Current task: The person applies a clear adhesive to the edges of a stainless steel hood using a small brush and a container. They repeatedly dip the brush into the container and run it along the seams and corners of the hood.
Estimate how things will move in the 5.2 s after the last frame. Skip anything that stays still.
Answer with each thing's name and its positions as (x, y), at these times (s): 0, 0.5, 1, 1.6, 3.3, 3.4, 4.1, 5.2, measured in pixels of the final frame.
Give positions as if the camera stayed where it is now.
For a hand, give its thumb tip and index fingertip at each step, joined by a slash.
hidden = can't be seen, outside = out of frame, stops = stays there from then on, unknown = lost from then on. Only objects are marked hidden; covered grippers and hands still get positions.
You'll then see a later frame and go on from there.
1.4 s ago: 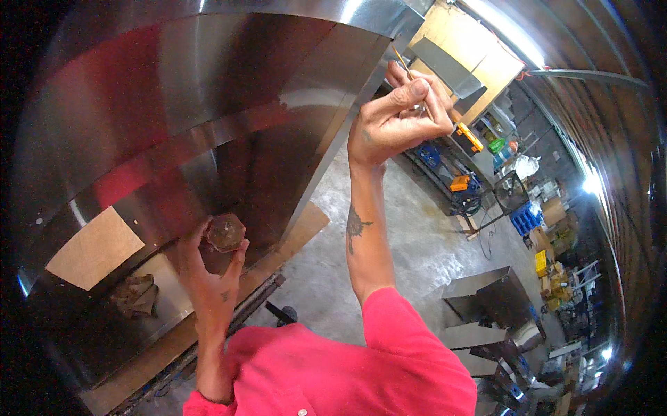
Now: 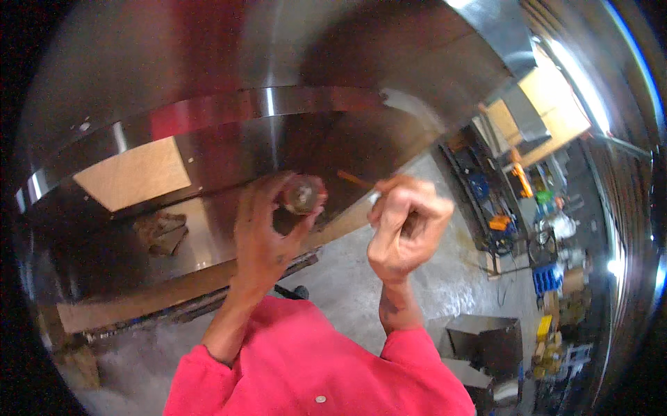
small red-rimmed adhesive container: (303, 194) (312, 196) (300, 196) (298, 204) (282, 222) (277, 227) (329, 289) (348, 290)
thin orange-handled brush: (365, 185) (337, 202) (417, 145) (500, 86) (356, 193) (343, 198) (367, 280) (376, 280)
left hand: (307, 215)/(285, 176) (313, 218)/(300, 176) (308, 213)/(285, 179) (306, 220)/(284, 186) (298, 233)/(261, 212) (293, 238)/(254, 218) (340, 289)/(312, 291) (344, 298)/(345, 289)
right hand: (393, 192)/(407, 193) (337, 205)/(345, 206) (441, 164)/(457, 170) (498, 94)/(508, 102) (387, 195)/(384, 189) (375, 202)/(371, 196) (386, 276)/(382, 267) (375, 280)/(379, 275)

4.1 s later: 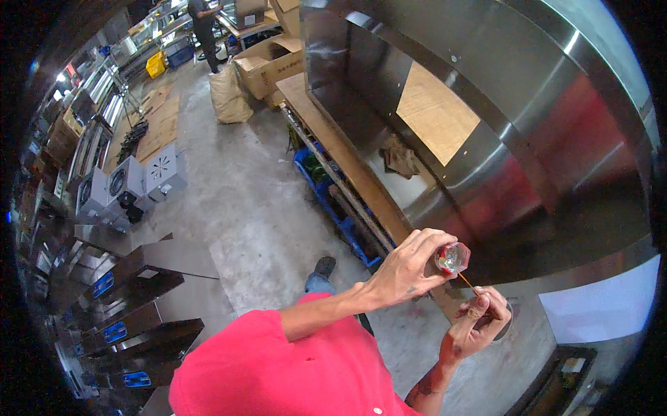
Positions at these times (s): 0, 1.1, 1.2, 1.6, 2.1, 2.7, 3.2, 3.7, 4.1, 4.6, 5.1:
small red-rimmed adhesive container: (451, 259) (450, 282) (450, 282) (448, 285) (414, 256) (441, 235) (440, 239) stops
thin orange-handled brush: (471, 287) (469, 301) (468, 302) (468, 304) (453, 322) (448, 289) stops
left hand: (448, 277)/(453, 238) (435, 289)/(461, 266) (434, 289)/(460, 267) (434, 290)/(459, 268) (410, 269)/(417, 244) (439, 246)/(448, 226) (437, 250)/(447, 232) stops
right hand: (480, 301)/(485, 296) (468, 301)/(474, 301) (468, 302)/(475, 303) (468, 311)/(475, 313) (451, 324)/(449, 325) (442, 293)/(447, 293) (440, 290)/(447, 290) (442, 293)/(449, 292) stops

